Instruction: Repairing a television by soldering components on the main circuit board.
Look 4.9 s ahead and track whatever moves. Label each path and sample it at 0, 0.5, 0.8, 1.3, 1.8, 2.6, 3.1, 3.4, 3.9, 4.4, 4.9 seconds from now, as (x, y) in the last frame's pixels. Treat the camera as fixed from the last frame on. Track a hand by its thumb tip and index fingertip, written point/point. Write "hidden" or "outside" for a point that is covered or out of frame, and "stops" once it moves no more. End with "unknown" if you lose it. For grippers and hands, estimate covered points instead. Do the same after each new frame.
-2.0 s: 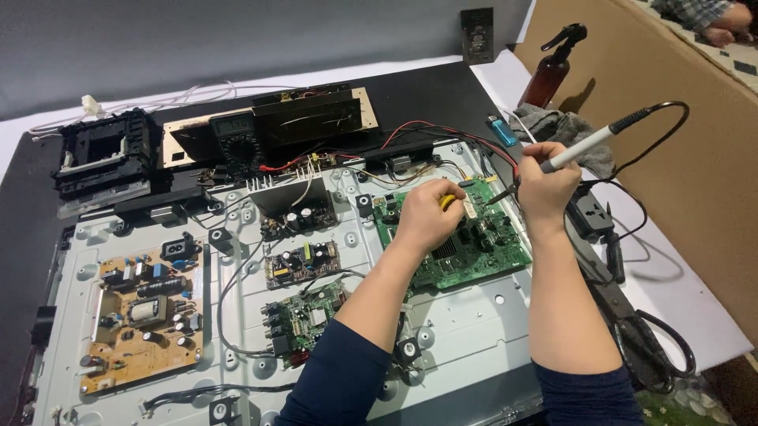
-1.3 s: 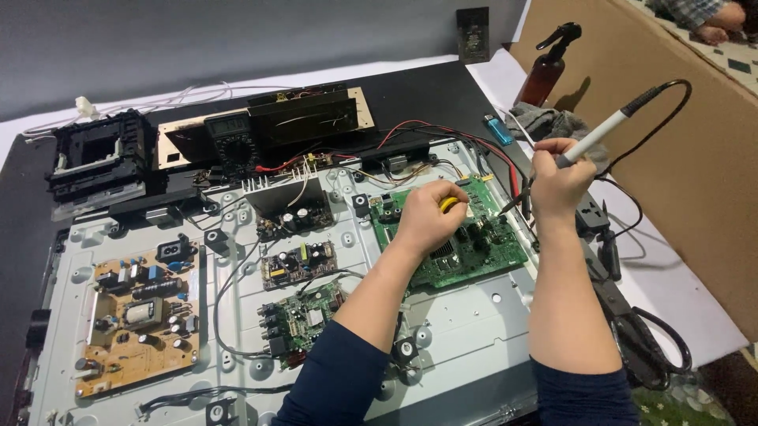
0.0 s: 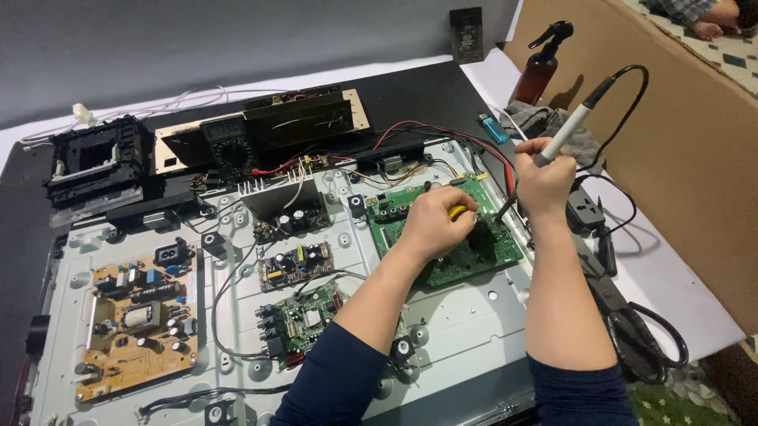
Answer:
white and gray soldering iron: (554, 146) (554, 145) (548, 147) (546, 148) (556, 146) (552, 148) (547, 148) (538, 151) (539, 151) (573, 151) (566, 152)
left hand: (469, 215)/(476, 208) (473, 218)/(478, 212) (469, 218)/(478, 215) (471, 219)/(478, 215) (474, 221)/(483, 216) (479, 227)/(485, 221) (465, 223)/(480, 220) (460, 224)/(476, 219) (464, 228)/(481, 222) (459, 213)/(474, 204) (464, 217)/(477, 210)
right hand: (522, 160)/(515, 154) (525, 161)/(518, 155) (519, 165)/(511, 158) (516, 163)/(511, 158) (526, 161)/(520, 156) (522, 163)/(515, 159) (518, 167)/(510, 163) (509, 173)/(504, 169) (511, 174)/(506, 167) (535, 156)/(532, 150) (529, 158)/(527, 153)

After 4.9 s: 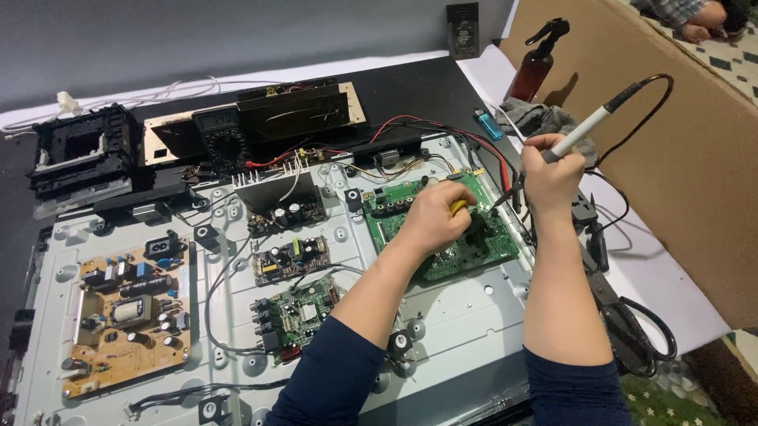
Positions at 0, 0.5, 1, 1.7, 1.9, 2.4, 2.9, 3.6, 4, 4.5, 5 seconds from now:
white and gray soldering iron: (563, 147) (574, 144) (558, 145) (546, 143) (547, 144) (561, 146) (561, 147) (544, 146) stops
small yellow tool: (457, 206) (425, 177) (432, 184) (446, 196) (444, 197) (426, 186) (426, 189) (433, 193) (432, 194) (433, 194) (439, 201)
left hand: (460, 211)/(474, 204) (435, 192)/(451, 182) (439, 202)/(458, 191) (451, 205)/(470, 196) (449, 207)/(466, 197) (434, 200)/(449, 188) (434, 202)/(450, 191) (438, 205)/(452, 195) (437, 207)/(453, 197) (437, 207)/(452, 199) (442, 210)/(458, 203)
right hand: (526, 153)/(524, 148) (530, 147)/(530, 142) (514, 152)/(515, 147) (507, 154)/(508, 151) (506, 154)/(507, 152) (518, 147)/(519, 143) (518, 148)/(519, 145) (504, 153)/(504, 153) (505, 153)/(504, 154) (510, 151)/(511, 153) (512, 154)/(512, 154)

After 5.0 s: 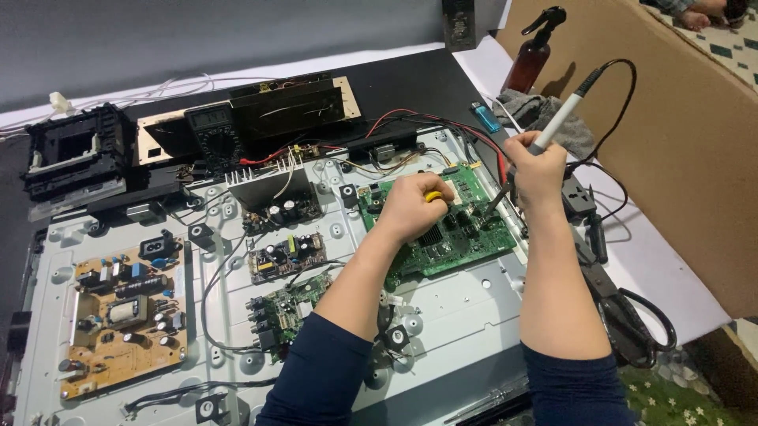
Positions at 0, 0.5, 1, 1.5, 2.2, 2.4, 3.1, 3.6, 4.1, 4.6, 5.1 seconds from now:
white and gray soldering iron: (544, 138) (536, 135) (557, 137) (517, 145) (523, 141) (518, 142) (515, 142) (525, 142) (515, 150) (521, 147) (509, 146)
small yellow tool: (434, 195) (433, 196) (432, 196) (445, 203) (450, 205) (456, 210) (457, 209) (449, 205) (443, 204) stops
left hand: (437, 204)/(453, 198) (438, 207)/(453, 200) (437, 205)/(453, 198) (448, 211)/(464, 205) (452, 213)/(469, 211) (457, 218)/(472, 217) (458, 217)/(473, 216) (452, 215)/(467, 214) (446, 215)/(460, 213) stops
right hand: (507, 147)/(507, 146) (498, 148)/(497, 149) (512, 142)/(512, 140) (474, 161)/(475, 155) (482, 160)/(482, 154) (478, 163)/(478, 157) (475, 166)/(476, 163) (480, 161)/(481, 159) (469, 175)/(471, 174) (476, 172)/(474, 168) (467, 173)/(468, 169)

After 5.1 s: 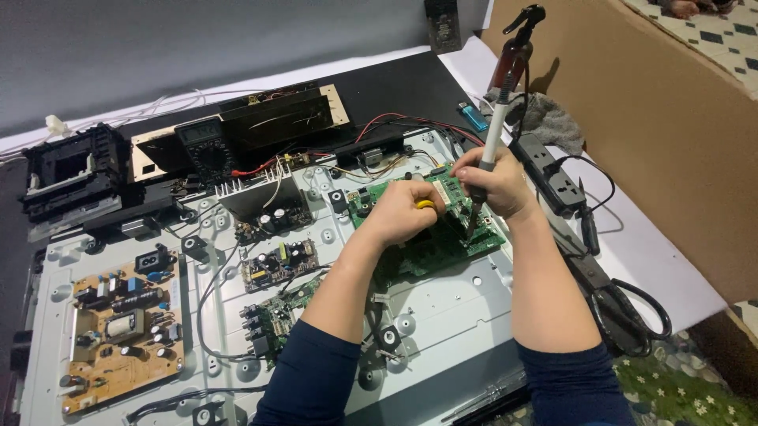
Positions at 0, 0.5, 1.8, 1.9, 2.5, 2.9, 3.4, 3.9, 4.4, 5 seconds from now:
small yellow tool: (425, 204) (429, 203) (439, 211) (440, 210) (419, 201) (420, 203) (422, 204) (445, 213) stops
left hand: (428, 217)/(444, 213) (432, 214)/(448, 210) (442, 220)/(458, 218) (441, 219)/(456, 218) (425, 213)/(440, 210) (425, 215)/(440, 210) (425, 215)/(439, 211) (450, 223)/(465, 222) stops

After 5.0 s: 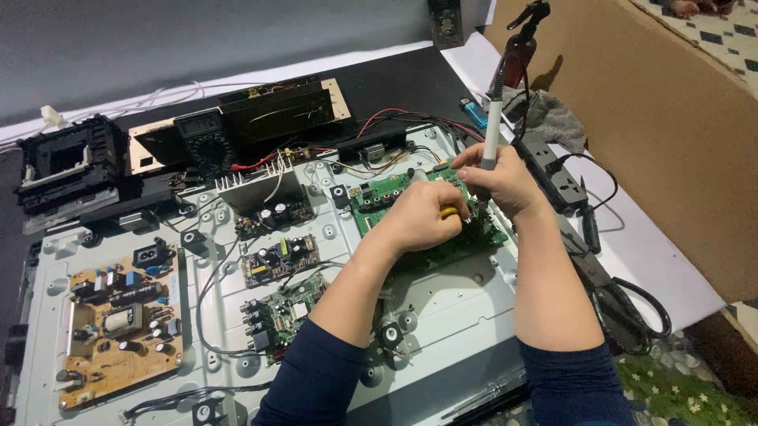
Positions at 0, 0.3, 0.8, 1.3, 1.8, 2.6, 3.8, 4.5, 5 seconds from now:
small yellow tool: (449, 212) (443, 207) (443, 209) (420, 197) (424, 200) (415, 199) (412, 199) (404, 195) (405, 197)
left hand: (452, 220)/(465, 221) (446, 217)/(461, 217) (445, 218)/(459, 220) (426, 210)/(440, 211) (429, 213)/(443, 212) (424, 211)/(437, 211) (420, 215)/(431, 215) (412, 212)/(424, 212) (412, 213)/(424, 212)
right hand: (456, 174)/(456, 162) (457, 172)/(456, 160) (453, 174)/(454, 163) (451, 174)/(451, 164) (448, 175)/(450, 164) (443, 175)/(443, 170) stops

